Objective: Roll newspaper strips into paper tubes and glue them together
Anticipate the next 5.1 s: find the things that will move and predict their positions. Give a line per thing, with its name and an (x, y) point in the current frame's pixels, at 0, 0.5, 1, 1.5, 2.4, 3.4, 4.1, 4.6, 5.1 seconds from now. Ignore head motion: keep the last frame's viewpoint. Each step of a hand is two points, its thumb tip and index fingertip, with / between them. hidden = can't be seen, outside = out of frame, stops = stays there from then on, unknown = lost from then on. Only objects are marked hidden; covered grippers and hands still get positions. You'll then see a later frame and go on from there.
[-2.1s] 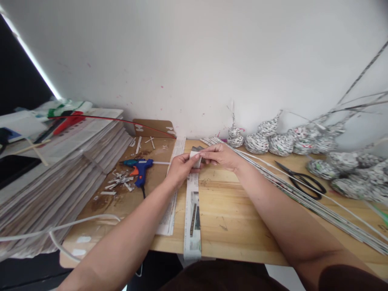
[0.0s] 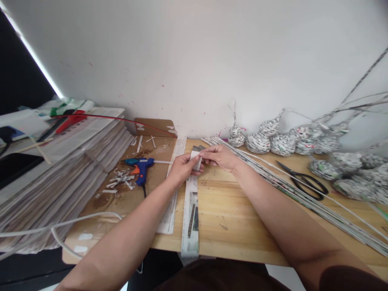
right hand: (200, 155)/(198, 156) (201, 154)/(199, 156) (198, 149)/(202, 155) (202, 152)/(205, 157) (203, 148)/(199, 144) (200, 154)/(197, 156) (200, 153)/(199, 155) (198, 149)/(203, 155) (200, 154)/(198, 157)

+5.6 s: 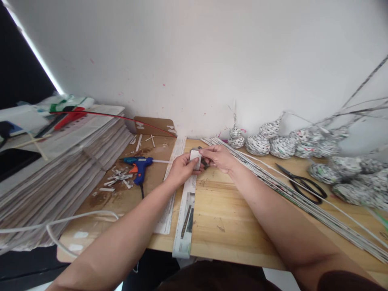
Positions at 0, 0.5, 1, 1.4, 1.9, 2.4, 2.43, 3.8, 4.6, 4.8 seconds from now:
left hand: (201, 158)/(201, 160) (202, 158)/(202, 160) (202, 159)/(201, 161) (202, 159)/(202, 161) (206, 164)/(205, 164) (203, 160)/(202, 162) (203, 160)/(202, 162) (208, 164)/(208, 168) (209, 170)/(208, 164) (208, 167)/(207, 166)

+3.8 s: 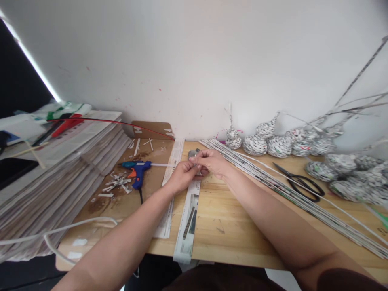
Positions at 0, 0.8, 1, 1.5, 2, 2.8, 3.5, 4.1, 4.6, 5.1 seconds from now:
left hand: (205, 166)/(206, 171) (207, 172)/(206, 166) (206, 169)/(205, 168) (208, 178)/(207, 169) (207, 168)/(207, 171) (211, 180)/(208, 170) (209, 174)/(208, 172) (210, 172)/(210, 172) stops

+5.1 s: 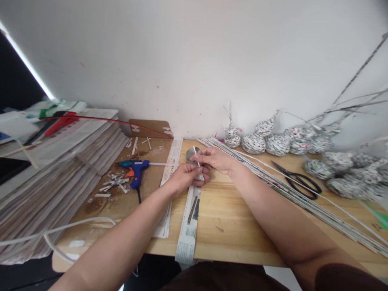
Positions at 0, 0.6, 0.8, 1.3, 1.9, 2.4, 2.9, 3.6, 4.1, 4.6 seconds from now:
newspaper strip: (192, 202) (192, 200) (192, 200) (192, 199) (193, 199) (193, 198) (192, 198) (191, 197) (212, 198) (213, 195)
left hand: (208, 168)/(209, 173) (208, 169)/(210, 174) (208, 169)/(210, 173) (209, 171)/(211, 176) (208, 170)/(212, 175) (208, 170)/(212, 175) (209, 171)/(212, 176) (206, 168)/(208, 179) (208, 163)/(207, 159) (208, 161)/(207, 160)
right hand: (192, 157)/(196, 161) (193, 157)/(199, 161) (192, 160)/(197, 162) (194, 156)/(197, 161) (194, 156)/(200, 161) (195, 158)/(194, 162) (195, 155)/(201, 159) (197, 161)/(201, 163) (213, 164)/(211, 165) (213, 162)/(212, 163)

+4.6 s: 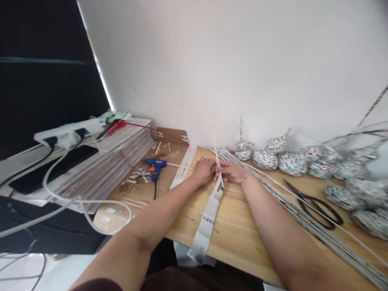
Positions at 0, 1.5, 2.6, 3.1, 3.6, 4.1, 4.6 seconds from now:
newspaper strip: (214, 199) (199, 195) (192, 193) stops
left hand: (215, 169)/(215, 168) (194, 155)/(199, 157) (210, 178)/(208, 181) (210, 178)/(208, 183) (210, 177)/(208, 182) (211, 178)/(208, 183) (212, 178)/(211, 184)
right hand: (217, 169)/(217, 171) (205, 164)/(206, 165) (199, 167)/(205, 168) (200, 164)/(202, 167) (199, 163)/(205, 169) (200, 163)/(201, 168) (200, 166)/(203, 169)

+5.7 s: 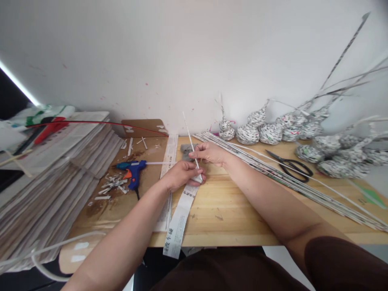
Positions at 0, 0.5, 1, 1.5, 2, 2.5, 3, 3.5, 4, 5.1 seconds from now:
left hand: (206, 170)/(205, 174) (205, 170)/(205, 172) (206, 169)/(204, 174) (203, 166)/(203, 169) (201, 165)/(202, 168) (201, 164)/(202, 167) (203, 165)/(203, 159) (203, 168)/(202, 171) (204, 170)/(203, 174) (205, 171)/(203, 174)
right hand: (189, 156)/(197, 157) (190, 156)/(191, 160) (189, 147)/(193, 153) (191, 150)/(197, 152) (190, 148)/(185, 151) (190, 153)/(186, 147) (191, 155)/(187, 158) (190, 155)/(188, 158) (190, 153)/(196, 156) (189, 155)/(192, 157)

